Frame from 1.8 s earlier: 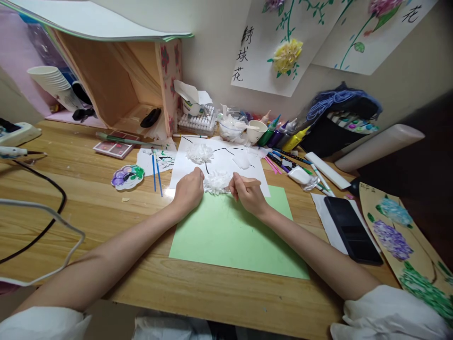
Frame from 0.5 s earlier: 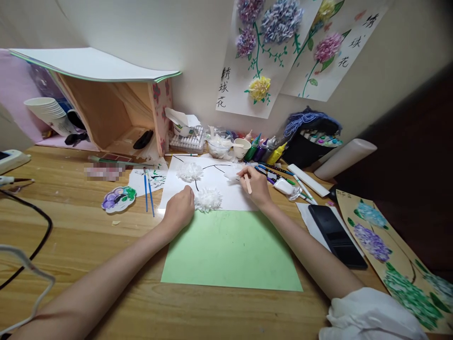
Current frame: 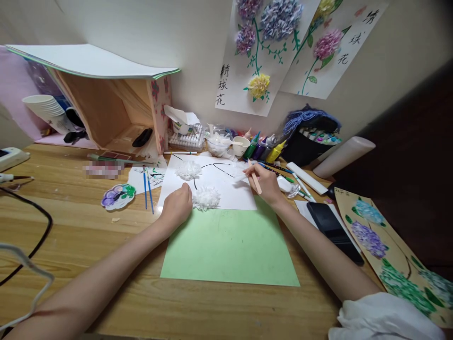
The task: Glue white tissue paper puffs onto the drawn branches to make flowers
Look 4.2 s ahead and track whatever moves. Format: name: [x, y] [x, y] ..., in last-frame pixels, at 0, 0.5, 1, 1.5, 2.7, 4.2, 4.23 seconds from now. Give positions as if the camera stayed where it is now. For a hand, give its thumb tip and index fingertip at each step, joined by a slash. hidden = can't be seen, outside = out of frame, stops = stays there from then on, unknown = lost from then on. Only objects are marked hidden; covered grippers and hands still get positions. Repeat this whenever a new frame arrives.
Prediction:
pointed wooden craft stick: [256, 179] [258, 189] [237, 208] [241, 217] [243, 213] [236, 197] [236, 197]
small white tissue piece: [248, 171] [239, 181] [217, 209] [217, 211] [216, 208] [217, 204] [217, 204]
left hand: [189, 190]/[189, 194] [190, 187]/[190, 191] [212, 212]/[209, 214] [212, 210]/[206, 211] [191, 190]/[192, 192] stops
right hand: [251, 175]/[249, 174] [241, 185]/[244, 184] [227, 208]/[226, 207] [233, 212]/[225, 223] [236, 199]/[231, 219] [227, 187]/[227, 207] [226, 187]/[227, 207]

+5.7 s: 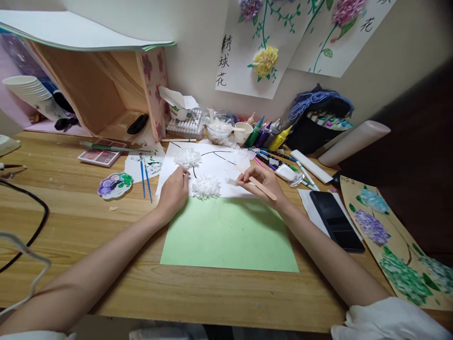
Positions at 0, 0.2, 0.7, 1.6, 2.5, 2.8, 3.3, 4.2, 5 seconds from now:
pointed wooden craft stick: [260, 186] [241, 192] [245, 202] [234, 196] [230, 192] [229, 188] [239, 189] [226, 182] [252, 180]
small white tissue piece: [234, 182] [215, 192] [215, 200] [213, 192] [209, 191] [209, 191] [210, 190] [210, 186] hidden
left hand: [187, 175]/[190, 175] [201, 181]/[200, 185] [209, 198]/[204, 202] [186, 175]/[187, 179] stops
right hand: [239, 184]/[244, 182] [225, 194]/[231, 191] [235, 193]/[227, 206] [219, 188]/[223, 204] [215, 185]/[222, 204] [215, 179]/[221, 199] [229, 176]/[229, 200] [216, 175]/[221, 197] [248, 177]/[245, 178]

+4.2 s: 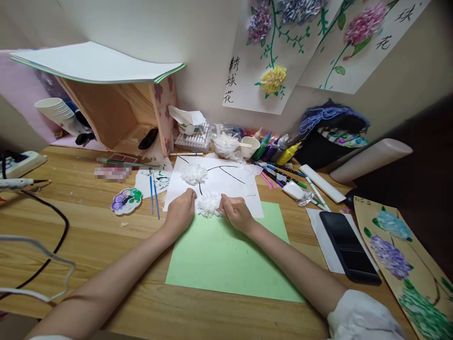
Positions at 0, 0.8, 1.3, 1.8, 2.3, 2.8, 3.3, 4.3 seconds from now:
pointed wooden craft stick: [232, 203] [259, 198] [240, 223] [246, 237] [243, 231] [240, 226] [229, 208] [216, 191]
small white tissue piece: hidden [249, 188] [215, 218] [216, 220] [215, 218] [218, 214] [213, 214] hidden
left hand: [194, 196]/[195, 198] [193, 194]/[195, 196] [211, 227]/[211, 222] [209, 220]/[205, 222] [204, 213]/[202, 214] [195, 204]/[194, 203] stops
right hand: [222, 196]/[227, 217] [254, 196]/[252, 196] [221, 225]/[226, 220] [239, 227]/[230, 238] [232, 221]/[226, 232] [228, 214]/[225, 228] [218, 196]/[223, 217] [204, 187]/[216, 208]

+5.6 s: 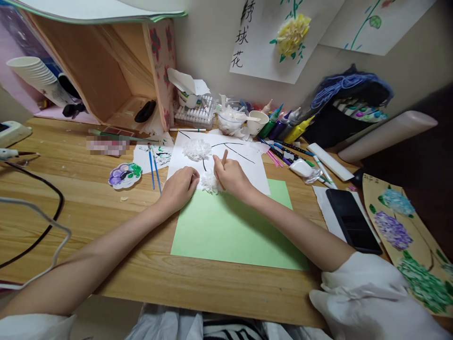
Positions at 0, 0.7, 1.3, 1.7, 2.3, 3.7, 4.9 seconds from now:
pointed wooden craft stick: [224, 162] [262, 162] [255, 166] [250, 163] [241, 196] [242, 183] [246, 184]
small white tissue piece: hidden [253, 152] [246, 168] [242, 163] [225, 197] [223, 185] [227, 185]
left hand: [197, 179]/[198, 179] [196, 175]/[196, 174] [200, 180]/[202, 178] [200, 178]/[202, 176] [222, 197]/[218, 199] [197, 177]/[196, 179] [198, 177]/[197, 179]
right hand: [212, 157]/[220, 179] [250, 159]/[249, 157] [247, 165]/[247, 166] [242, 163]/[245, 162] [233, 199]/[234, 201] [232, 173]/[238, 194] [239, 173]/[241, 197]

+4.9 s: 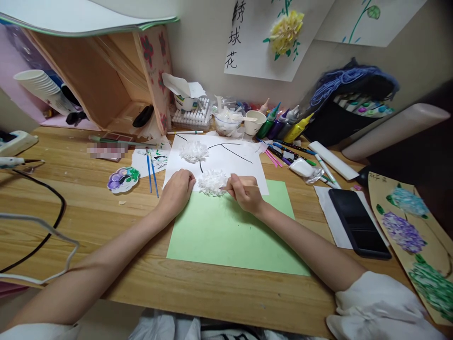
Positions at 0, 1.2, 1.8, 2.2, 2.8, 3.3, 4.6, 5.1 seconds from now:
white paper sheet with drawn branches and tissue flowers: [215, 164] [213, 158] [201, 143] [203, 155] [202, 152] [156, 95] [151, 64] [226, 43]
pointed wooden craft stick: [241, 187] [259, 165] [251, 170] [244, 170] [249, 164] [241, 172] hidden hidden
pile of white tissue squares: [253, 149] [253, 149] [253, 149] [253, 149] [244, 149] [241, 148] hidden [236, 135]
left hand: [194, 180]/[193, 182] [177, 169]/[168, 161] [160, 171]/[155, 171] [166, 170]/[162, 171] [151, 148]/[150, 147] [37, 24]/[48, 29] outside [100, 58]/[103, 58]
right hand: [232, 176]/[236, 199] [261, 155]/[255, 169] [244, 173]/[235, 167] [238, 175]/[234, 163] [242, 164]/[240, 157] [233, 170]/[225, 163] unknown

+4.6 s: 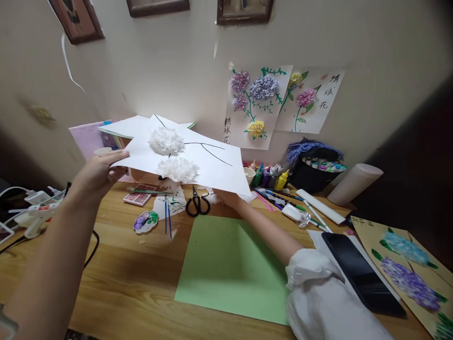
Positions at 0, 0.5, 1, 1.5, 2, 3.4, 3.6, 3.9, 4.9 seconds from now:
white paper sheet with drawn branches and tissue flowers: [185, 156] [220, 150] [220, 163] [235, 208] [237, 223] [236, 212] [235, 213] [231, 219] [226, 216]
pointed wooden craft stick: hidden hidden hidden [308, 223] [296, 232] [296, 224] [292, 225] [285, 225] [260, 193]
left hand: [131, 156]/[127, 156] [168, 160]/[167, 157] [171, 170]/[172, 167] [192, 213]/[192, 211] [199, 232]/[199, 225] [197, 225]/[197, 223] [197, 225]/[197, 223] [197, 229]/[196, 229] [194, 220]/[193, 222]

